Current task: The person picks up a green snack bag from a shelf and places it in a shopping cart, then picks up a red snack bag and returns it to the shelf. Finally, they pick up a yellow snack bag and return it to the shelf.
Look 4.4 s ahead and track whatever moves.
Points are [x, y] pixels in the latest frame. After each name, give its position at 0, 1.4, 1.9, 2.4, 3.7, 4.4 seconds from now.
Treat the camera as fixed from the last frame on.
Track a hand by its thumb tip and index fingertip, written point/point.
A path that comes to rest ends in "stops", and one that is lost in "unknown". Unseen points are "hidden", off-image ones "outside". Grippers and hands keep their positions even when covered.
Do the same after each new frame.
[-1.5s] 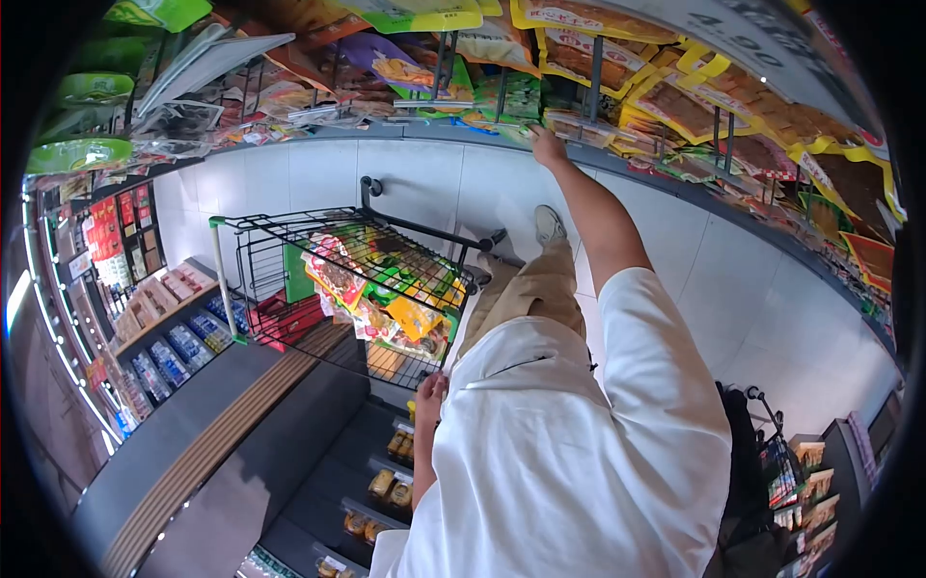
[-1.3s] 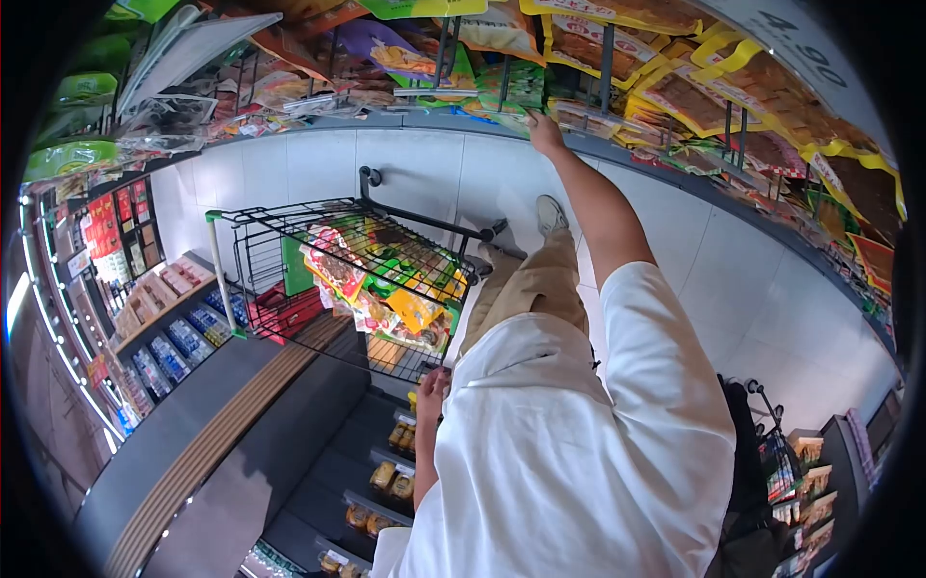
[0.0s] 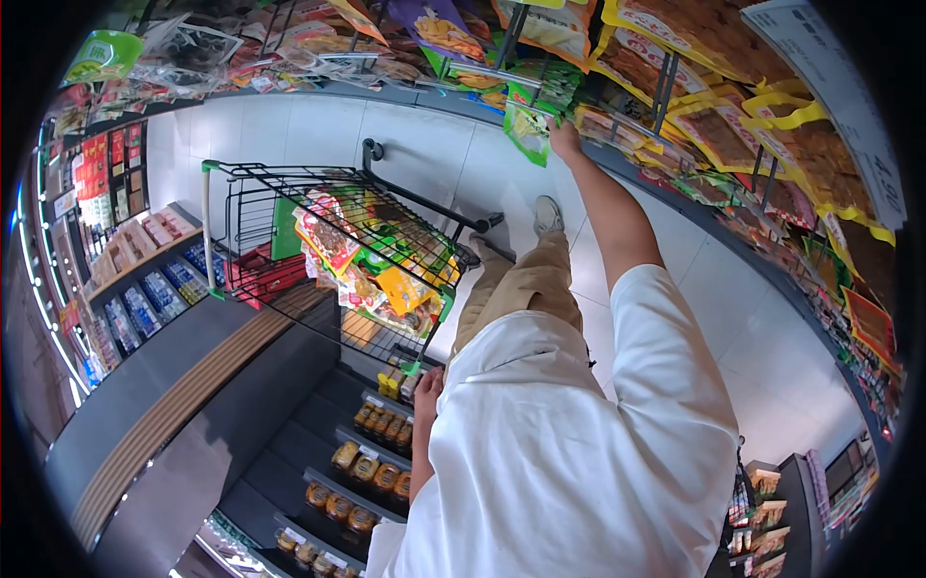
light green snack bag: [528, 127] [540, 88] stops
left hand: [441, 375]/[442, 369] [438, 378]/[441, 374] [435, 379]/[438, 375] [434, 373]/[436, 368] [372, 280]/[360, 274] [379, 273]/[377, 267]
right hand: [546, 116]/[551, 118] [556, 107]/[551, 118] [582, 89]/[544, 89] [568, 125]/[545, 130] [496, 295]/[506, 291] [526, 293]/[533, 288]

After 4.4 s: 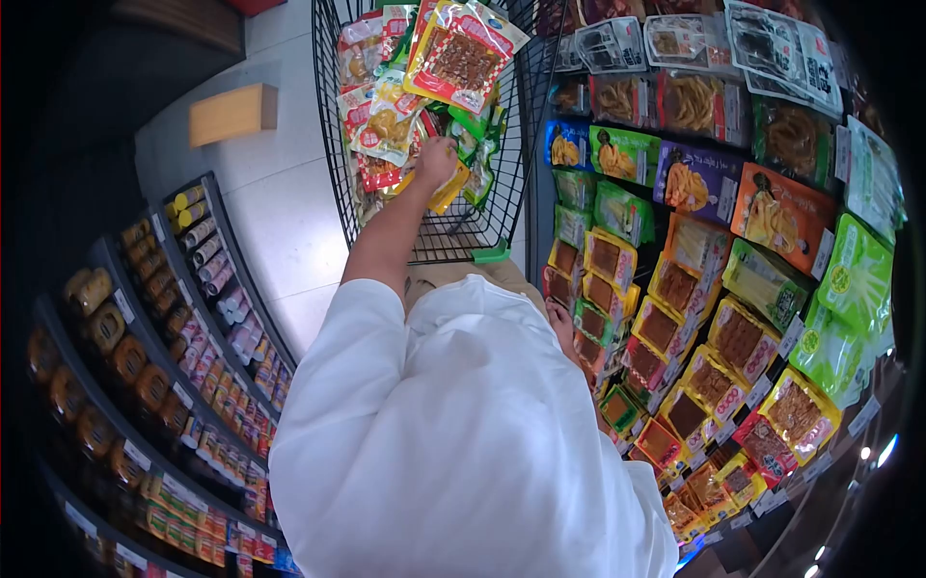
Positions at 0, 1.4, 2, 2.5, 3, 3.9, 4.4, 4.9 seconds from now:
light green snack bag with panda: [469, 123] [469, 123] [469, 123] [478, 121] [482, 129] [550, 318] [596, 299] [677, 269]
yellow snack bag: [449, 188] [423, 195] [462, 195] stops
left hand: [454, 151]/[453, 142] [404, 186]/[402, 187] [441, 147]/[436, 143] [485, 123]/[477, 119] [475, 141]/[471, 139] [544, 348]/[530, 343] [585, 350]/[582, 335] [518, 250]/[517, 226]
right hand: [548, 306]/[545, 305] [548, 298]/[545, 297] [548, 307]/[545, 305] [545, 321]/[542, 320] [550, 308]/[546, 306] [586, 234]/[556, 212] [639, 288]/[619, 260] [697, 279]/[697, 269]

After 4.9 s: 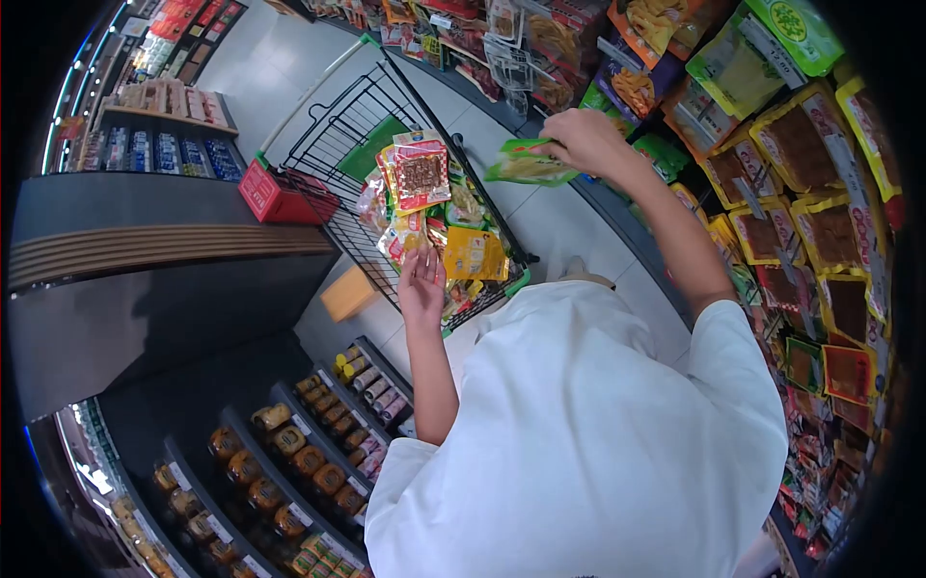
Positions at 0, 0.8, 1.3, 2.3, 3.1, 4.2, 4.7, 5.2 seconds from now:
light green snack bag with panda: [532, 165] [511, 153] [509, 191] [489, 187] [512, 198] [629, 234] [648, 209] [642, 196]
left hand: [413, 260]/[413, 248] [428, 236]/[431, 226] [498, 192]/[493, 174] [458, 162]/[463, 160] [484, 169]/[486, 166] [547, 211]/[544, 209] [507, 277]/[506, 277] [481, 308]/[482, 309]
right hand: [538, 151]/[550, 143] [550, 161]/[560, 150] [508, 188]/[510, 176] [492, 165]/[494, 154] [511, 171]/[515, 165] [642, 228]/[643, 240] [657, 201]/[657, 210] [652, 187]/[652, 197]

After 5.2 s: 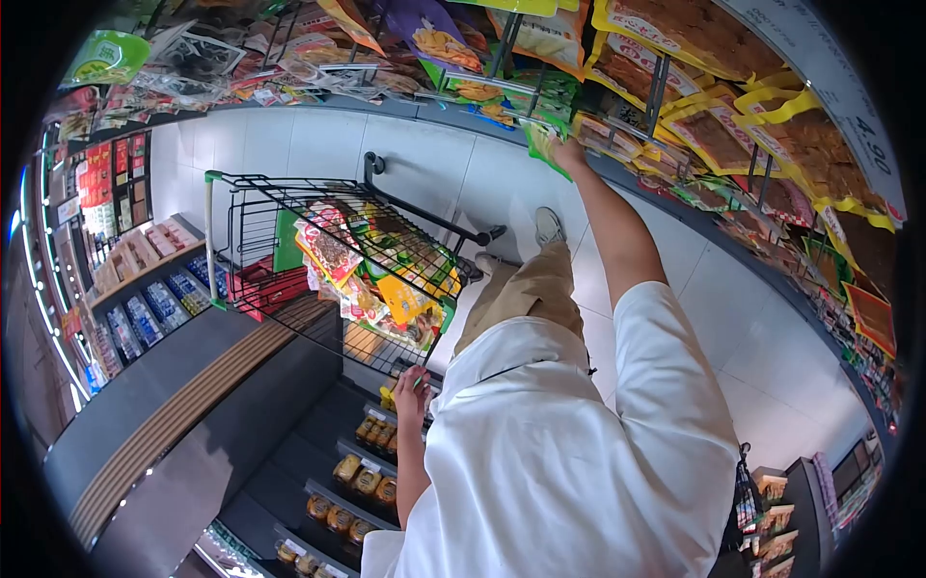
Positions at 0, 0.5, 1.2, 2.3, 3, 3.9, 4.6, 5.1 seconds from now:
left hand: [410, 372]/[416, 368] [422, 373]/[427, 372] [428, 373]/[435, 372] [435, 374]/[440, 375] stops
right hand: [549, 134]/[559, 140] [542, 133]/[552, 143] [543, 136]/[552, 145] [549, 119]/[560, 137] [549, 119]/[561, 136] [547, 122]/[561, 141] [550, 117]/[551, 132] [550, 113]/[550, 134]

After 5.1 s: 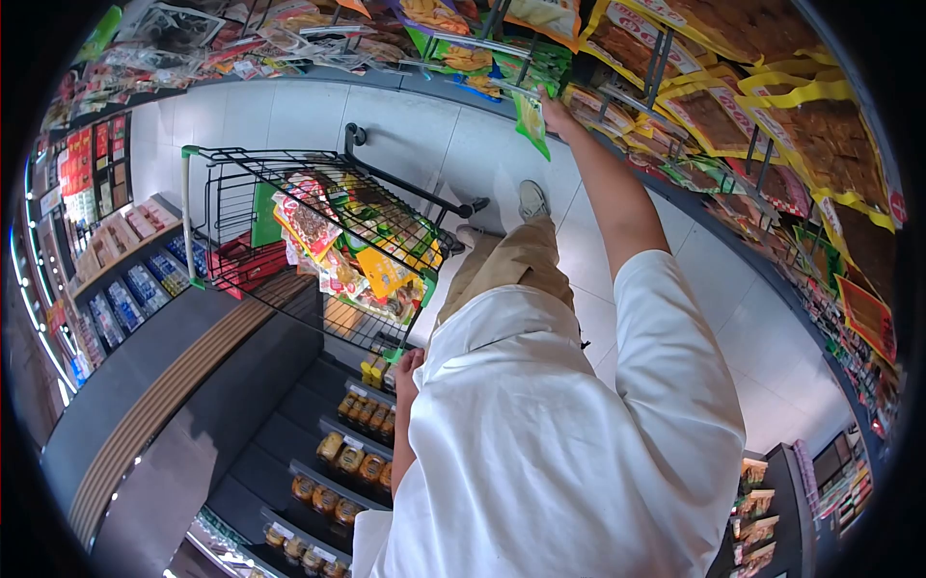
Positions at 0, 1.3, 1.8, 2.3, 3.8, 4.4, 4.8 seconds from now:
light green snack bag with panda: [531, 120] [534, 92] [535, 70] stops
left hand: [418, 351]/[423, 353] [420, 353]/[425, 354] [422, 349]/[427, 350] [453, 274]/[451, 274] [381, 274]/[363, 272] [383, 276]/[392, 274] [375, 269]/[372, 265]
right hand: [540, 84]/[539, 105] [542, 77]/[546, 92] [552, 73]/[535, 88] [566, 223]/[566, 222] [572, 326]/[570, 328] [522, 308]/[512, 312] [554, 317]/[546, 318]

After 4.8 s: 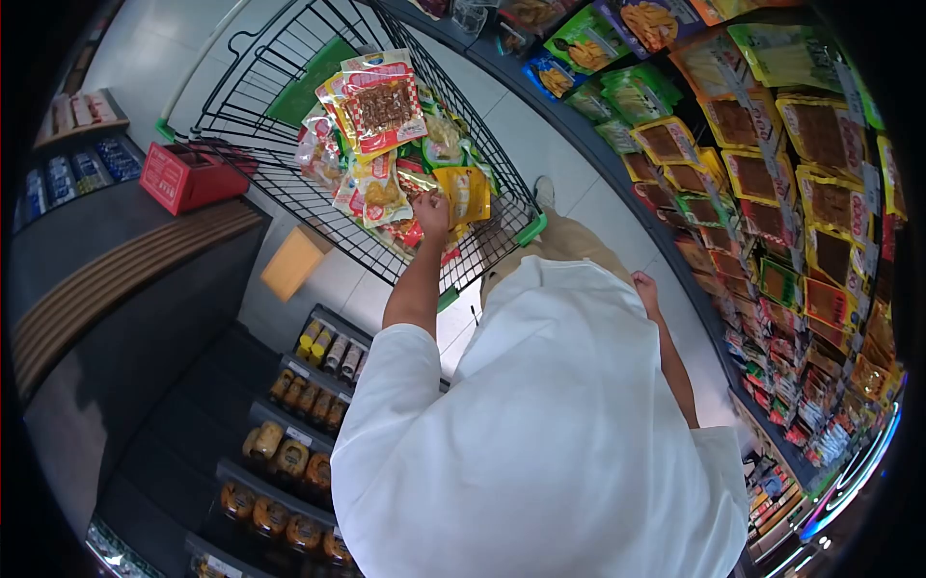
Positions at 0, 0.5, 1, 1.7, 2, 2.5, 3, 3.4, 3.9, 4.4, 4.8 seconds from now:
yellow snack bag: [463, 195] [489, 198] [471, 190] [465, 204] [447, 202] [415, 139] [412, 131] [412, 131] [386, 109] [350, 103] [350, 103]
red-edged bag of brown snacks: [383, 105] [383, 105] [383, 105] [383, 105] [383, 105] [383, 105] [383, 105] [383, 105] [356, 96] [357, 115] [358, 133]
dark green snack bag with clear window: hidden hidden hidden hidden hidden hidden hidden hidden [432, 148] [385, 136] [403, 187]
left hand: [444, 196]/[435, 192] [495, 198]/[446, 191] [487, 204]/[455, 199] [460, 208]/[461, 205] [437, 208]/[439, 194] [362, 165]/[366, 150] [445, 202]/[444, 200] [438, 169]/[441, 176] [404, 144]/[401, 144] [351, 136]/[354, 136] [384, 211]/[384, 219]

